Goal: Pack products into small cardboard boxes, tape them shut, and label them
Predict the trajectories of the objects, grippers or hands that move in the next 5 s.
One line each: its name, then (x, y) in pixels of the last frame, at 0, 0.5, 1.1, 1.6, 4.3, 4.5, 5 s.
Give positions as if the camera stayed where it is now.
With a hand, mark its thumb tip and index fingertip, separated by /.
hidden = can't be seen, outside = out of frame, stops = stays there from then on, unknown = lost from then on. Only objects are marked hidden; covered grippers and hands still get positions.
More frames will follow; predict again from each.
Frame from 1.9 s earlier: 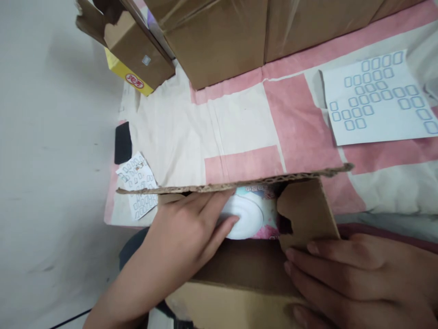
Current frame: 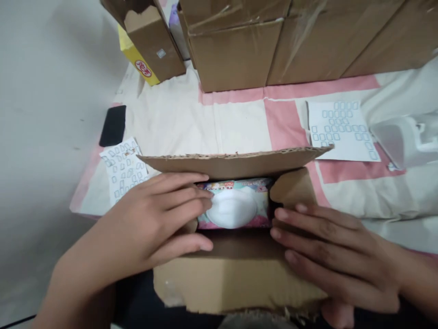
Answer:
small brown cardboard box: (236, 233) (217, 255) (215, 299) (221, 245) (230, 201) (230, 199) (228, 188)
left hand: (212, 241)/(214, 209) (171, 256)/(182, 213) (94, 323)/(149, 230) (172, 240)/(187, 219) (204, 210)/(209, 190) (202, 208)/(209, 188) (199, 200)/(205, 181)
right hand: outside/(284, 266) outside/(268, 233) outside/(279, 248) (316, 235)/(310, 207) (306, 225)/(311, 217) (336, 221)/(332, 211) outside

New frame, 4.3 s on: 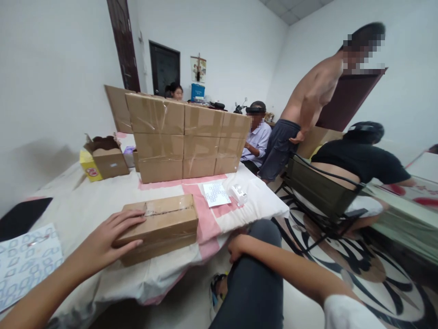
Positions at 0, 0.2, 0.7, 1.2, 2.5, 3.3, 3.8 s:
small brown cardboard box: (159, 227) (159, 226) (157, 224) (158, 220) (163, 218) stops
left hand: (140, 239)/(146, 221) (139, 237)/(146, 221) (136, 237)/(143, 219) (140, 232)/(145, 216) stops
right hand: (211, 243)/(214, 239) (217, 228)/(218, 227) (241, 183)/(241, 187) (243, 185)/(242, 194) (240, 192)/(243, 192) stops

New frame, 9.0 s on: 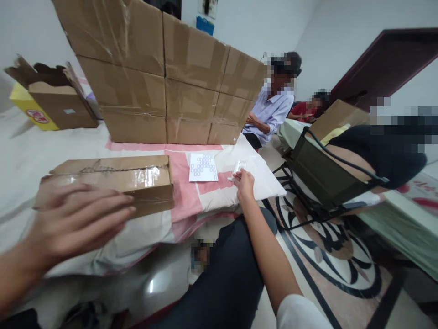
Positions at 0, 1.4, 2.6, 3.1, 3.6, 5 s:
small brown cardboard box: (113, 186) (113, 186) (113, 186) (113, 186) (137, 180) hidden
strip of clear tape: (237, 175) (250, 181) hidden (230, 186) (200, 167) (91, 164)
right hand: (241, 167)/(241, 172) (253, 181)/(258, 179) (255, 180)/(257, 181) (234, 196)/(234, 188) (198, 168)/(214, 166) (100, 170)/(91, 157)

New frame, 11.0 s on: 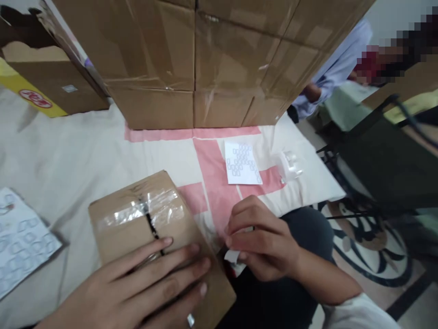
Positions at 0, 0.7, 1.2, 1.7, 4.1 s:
small brown cardboard box: hidden (159, 183) (157, 184) (155, 181) (354, 129)
right hand: (238, 261)/(226, 253) (211, 231)/(212, 232) (191, 226)/(190, 227) (189, 225)/(191, 228) (361, 153)/(384, 159)

